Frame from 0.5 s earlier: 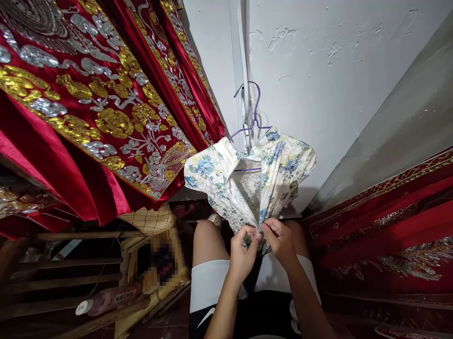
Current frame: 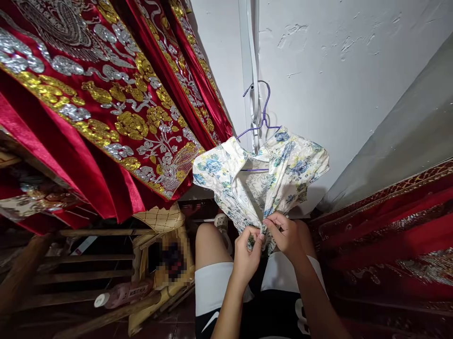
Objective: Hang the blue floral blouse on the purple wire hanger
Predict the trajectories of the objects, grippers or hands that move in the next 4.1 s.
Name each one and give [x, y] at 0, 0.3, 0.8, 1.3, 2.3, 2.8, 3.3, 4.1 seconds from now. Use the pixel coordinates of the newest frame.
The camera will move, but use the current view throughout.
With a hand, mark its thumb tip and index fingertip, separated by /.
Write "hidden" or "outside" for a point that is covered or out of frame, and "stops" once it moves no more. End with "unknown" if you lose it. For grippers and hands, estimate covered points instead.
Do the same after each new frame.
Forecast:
blue floral blouse: [260, 186] [260, 186] [255, 188] [254, 187] [272, 199] [271, 198] [256, 187] [279, 181]
left hand: [261, 234]/[261, 240] [265, 232]/[265, 239] [265, 233]/[264, 240] [263, 236]/[261, 242] [274, 160]/[278, 152] [268, 153]/[266, 158] [204, 123]/[205, 135] [234, 193]/[232, 198]
right hand: [264, 220]/[266, 227] [269, 207]/[272, 214] [269, 179]/[273, 186] [263, 140]/[267, 147] [280, 148]/[284, 156] [278, 154]/[279, 160] [262, 196]/[264, 201] [271, 205]/[274, 210]

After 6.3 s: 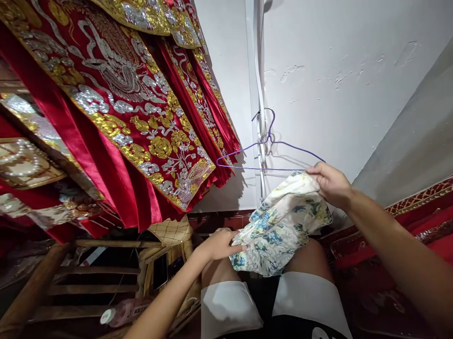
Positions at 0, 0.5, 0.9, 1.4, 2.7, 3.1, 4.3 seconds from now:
blue floral blouse: [280, 226] [266, 214] [281, 211] [273, 216] [270, 206] [285, 193] [254, 216]
purple wire hanger: [269, 153] [269, 153] [269, 153] [269, 153] [267, 145] [298, 128] [277, 158]
left hand: [246, 249]/[239, 246] [227, 215]/[225, 223] [235, 193]/[235, 200] [237, 167]/[239, 165] [215, 174]/[217, 179] [226, 147]/[228, 146] unknown
right hand: [299, 170]/[300, 181] [281, 177]/[279, 179] [305, 174]/[314, 179] [302, 194]/[297, 176] [316, 179]/[299, 182] [365, 163]/[341, 156] [324, 271]/[312, 275]

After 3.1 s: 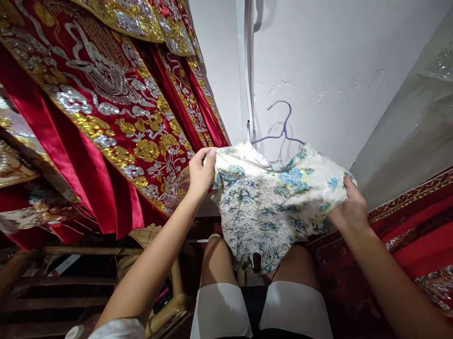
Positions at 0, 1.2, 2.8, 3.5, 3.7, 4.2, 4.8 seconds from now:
blue floral blouse: [270, 200] [239, 222] [250, 212] [256, 202] [254, 207] [256, 219] [258, 197]
purple wire hanger: [283, 138] [259, 166] [252, 155] stops
right hand: [343, 173]/[323, 166] [301, 277]/[290, 281] unknown

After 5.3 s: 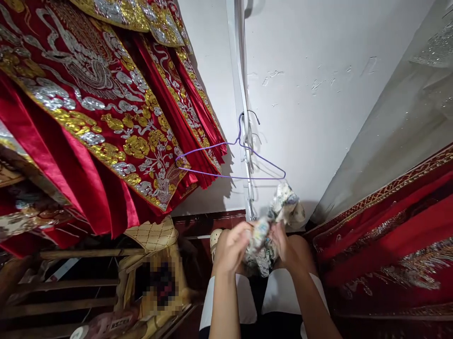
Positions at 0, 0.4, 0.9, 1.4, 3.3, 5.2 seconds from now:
blue floral blouse: [270, 231] [278, 254] [266, 222] [260, 210] [251, 200] [237, 200]
purple wire hanger: [238, 156] [238, 156] [238, 156] [238, 156] [245, 146] [250, 148]
left hand: [250, 233]/[251, 238] [263, 233]/[266, 218] [240, 246]/[236, 245] [217, 217]/[217, 215] [184, 173]/[199, 172] unknown
right hand: [276, 220]/[258, 233] [269, 240]/[264, 244] [279, 181]/[264, 164] [286, 176]/[289, 182] [305, 169]/[286, 169] [259, 203]/[253, 175]

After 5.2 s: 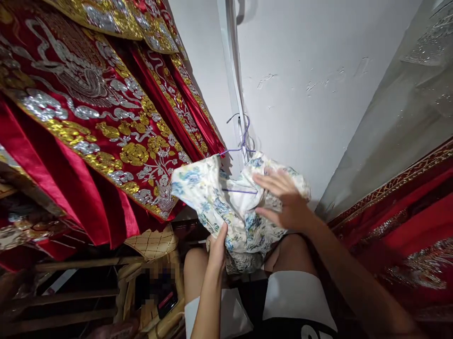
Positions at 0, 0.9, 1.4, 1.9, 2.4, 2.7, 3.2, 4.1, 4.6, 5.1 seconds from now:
blue floral blouse: [237, 205] [243, 206] [243, 204] [244, 206] [251, 198] stops
right hand: [259, 207]/[252, 179] [262, 233]/[263, 235] [263, 233]/[262, 236] [265, 236]/[269, 247] [257, 239]/[259, 246] [260, 235]/[262, 245] [264, 238]/[265, 248] [256, 245]/[252, 244] [255, 247]/[260, 254] [268, 212]/[269, 223]

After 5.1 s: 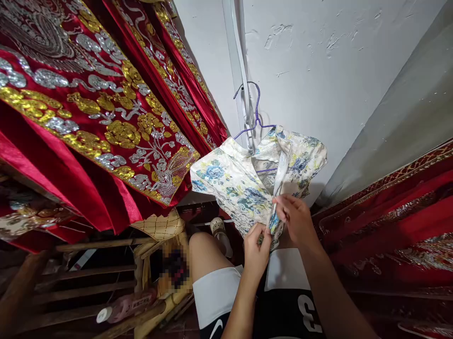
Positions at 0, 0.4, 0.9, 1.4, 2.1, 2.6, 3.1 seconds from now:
blue floral blouse: [258, 184] [257, 186] [262, 196] [256, 184] [266, 233] [257, 239] [270, 238]
left hand: [268, 227]/[270, 241] [270, 230]/[271, 243] [258, 155]/[258, 158] [181, 183]/[187, 186] [256, 215]/[259, 224] [235, 214]/[240, 202] [254, 230]/[243, 243]
right hand: [275, 195]/[275, 207] [268, 137]/[266, 147] [260, 156]/[261, 163] [269, 208]/[273, 218] [265, 224]/[268, 229] [257, 222]/[251, 227] [265, 203]/[268, 207]

